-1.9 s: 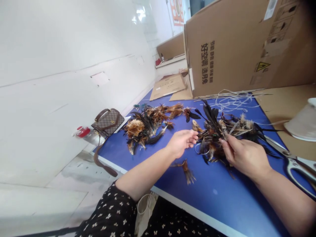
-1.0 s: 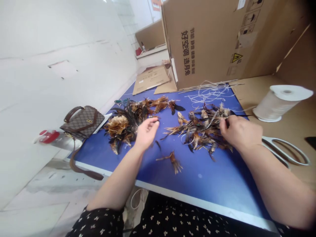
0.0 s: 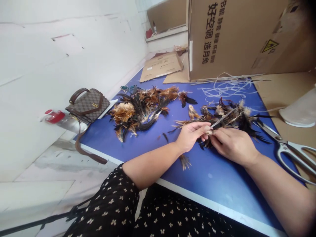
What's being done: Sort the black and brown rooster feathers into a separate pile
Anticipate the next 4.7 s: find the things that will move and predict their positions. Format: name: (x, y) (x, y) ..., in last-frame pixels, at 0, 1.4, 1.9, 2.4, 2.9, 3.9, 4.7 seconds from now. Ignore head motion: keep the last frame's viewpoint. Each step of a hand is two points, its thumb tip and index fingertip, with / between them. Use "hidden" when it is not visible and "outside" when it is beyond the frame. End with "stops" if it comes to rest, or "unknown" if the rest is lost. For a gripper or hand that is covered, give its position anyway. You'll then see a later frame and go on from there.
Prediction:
small bundle of black feathers: hidden (211, 128) (208, 147) (201, 126) (210, 125) (214, 146) (207, 149)
translucent white ribbon: (222, 119) (228, 125) (228, 125) hidden hidden (225, 129) (233, 124)
left hand: (209, 127)/(211, 125) (205, 123)/(206, 126) (209, 128)/(210, 125) (187, 109)/(189, 110) (207, 125)/(207, 122) (205, 121)/(203, 126) (208, 126)/(207, 127)

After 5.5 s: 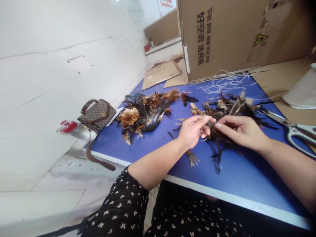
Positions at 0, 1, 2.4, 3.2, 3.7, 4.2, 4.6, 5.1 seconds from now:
small bundle of black feathers: (216, 142) (218, 150) (193, 123) (195, 122) (196, 121) (199, 119) (194, 120) (201, 126)
translucent white ribbon: (234, 108) (234, 108) (241, 105) outside outside (276, 61) (265, 75) (248, 97)
left hand: (211, 116)/(212, 120) (213, 120)/(214, 125) (179, 99)/(184, 109) (181, 102)/(186, 111) (183, 103)/(187, 112) (186, 104)/(189, 112) (185, 101)/(192, 108) (196, 107)/(202, 111)
right hand: (213, 126)/(217, 130) (250, 111)/(255, 113) (245, 109)/(241, 101) outside outside (277, 62)/(282, 63) (220, 104)/(221, 99) (200, 114)/(207, 119)

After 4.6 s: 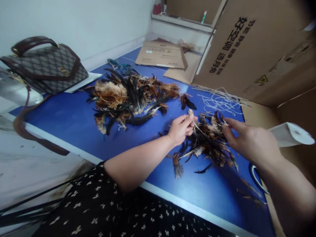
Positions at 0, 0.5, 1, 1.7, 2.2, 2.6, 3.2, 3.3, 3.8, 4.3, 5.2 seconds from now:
small bundle of black feathers: (197, 135) (202, 144) (201, 149) (203, 156) (194, 152) (190, 160) (189, 155) (189, 155) (189, 145) (202, 146) (181, 133)
translucent white ribbon: (264, 121) (250, 135) stops
left hand: (197, 113)/(197, 120) (209, 127)/(207, 129) (208, 128)/(210, 132) (208, 129)/(208, 134) (212, 127)/(208, 136) (218, 144)/(211, 151) (215, 137)/(208, 141) (215, 136)/(208, 141) (196, 113)/(195, 121) (209, 127)/(206, 127) (180, 101)/(181, 108)
right hand: (223, 128)/(223, 122) (208, 135)/(207, 138) (210, 138)/(207, 141) (205, 143)/(199, 148) (216, 139)/(213, 137) (212, 141)/(209, 136) (211, 140)/(208, 133) (210, 141)/(207, 133) (207, 157)/(198, 157) (217, 143)/(212, 145) (216, 152)/(209, 154)

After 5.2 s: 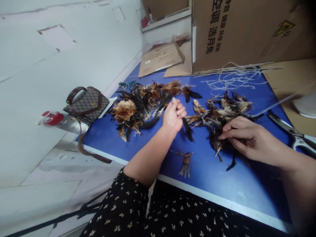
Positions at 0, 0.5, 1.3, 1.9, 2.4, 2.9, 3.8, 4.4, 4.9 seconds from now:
small bundle of black feathers: (186, 125) (194, 134) (187, 118) (198, 148) (198, 148) (197, 147) (198, 143) (193, 136) (194, 137)
left hand: (175, 96)/(178, 102) (193, 103)/(195, 110) (176, 97)/(180, 102) (223, 125)/(219, 132) (225, 130)/(218, 138) (225, 127)/(220, 132) (215, 117)/(212, 123) (194, 102)/(196, 110) (198, 104)/(200, 112)
right hand: (227, 137)/(219, 140) (223, 126)/(223, 128) (228, 120)/(228, 121) (223, 129)/(214, 119) (221, 131)/(212, 124) (224, 125)/(219, 119) (227, 128)/(219, 115) (228, 130)/(220, 126) (212, 124)/(214, 127)

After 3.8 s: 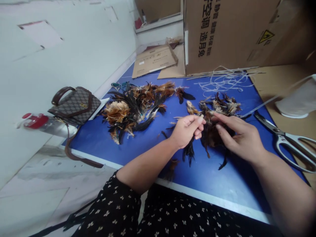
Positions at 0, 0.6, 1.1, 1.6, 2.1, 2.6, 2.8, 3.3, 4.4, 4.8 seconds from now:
small bundle of black feathers: (191, 144) (185, 136) (187, 137) (195, 141) (186, 125) (191, 130) (196, 140) (161, 104) (200, 154) (197, 151)
left hand: (206, 117)/(204, 124) (186, 103)/(188, 111) (190, 105)/(192, 113) (203, 116)/(206, 119) (182, 101)/(186, 108) (195, 109)/(198, 112) (206, 118)/(209, 123) (141, 88)/(151, 85) (210, 120)/(206, 128) (210, 121)/(200, 126)
right hand: (217, 128)/(210, 116) (219, 130)/(211, 126) (204, 124)/(206, 127) (203, 128)/(205, 132) (207, 127)/(209, 131) (206, 129)/(204, 125) (202, 131)/(203, 132) (187, 155)/(177, 147) (236, 113)/(234, 115) (216, 122)/(219, 122)

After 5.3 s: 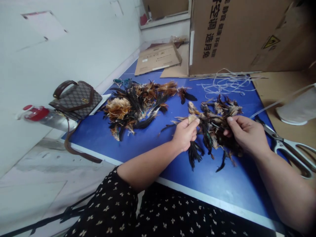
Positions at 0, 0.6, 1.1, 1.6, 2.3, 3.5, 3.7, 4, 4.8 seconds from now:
small bundle of black feathers: (194, 146) (195, 148) (195, 149) (195, 149) (194, 145) (195, 149) (195, 153) (194, 154) (192, 158)
left hand: (205, 117)/(193, 125) (207, 120)/(197, 125) (212, 124)/(201, 129) (210, 123)/(202, 127) (201, 117)/(203, 123) (212, 126)/(206, 139) (215, 128)/(208, 139) (216, 129)/(213, 139) (220, 132)/(213, 142)
right hand: (225, 118)/(223, 124) (218, 125)/(218, 129) (208, 132)/(209, 135) (212, 126)/(213, 129) (203, 133)/(204, 135) (213, 130)/(209, 127) (215, 131)/(212, 128) (214, 131)/(213, 122) (212, 131)/(211, 131)

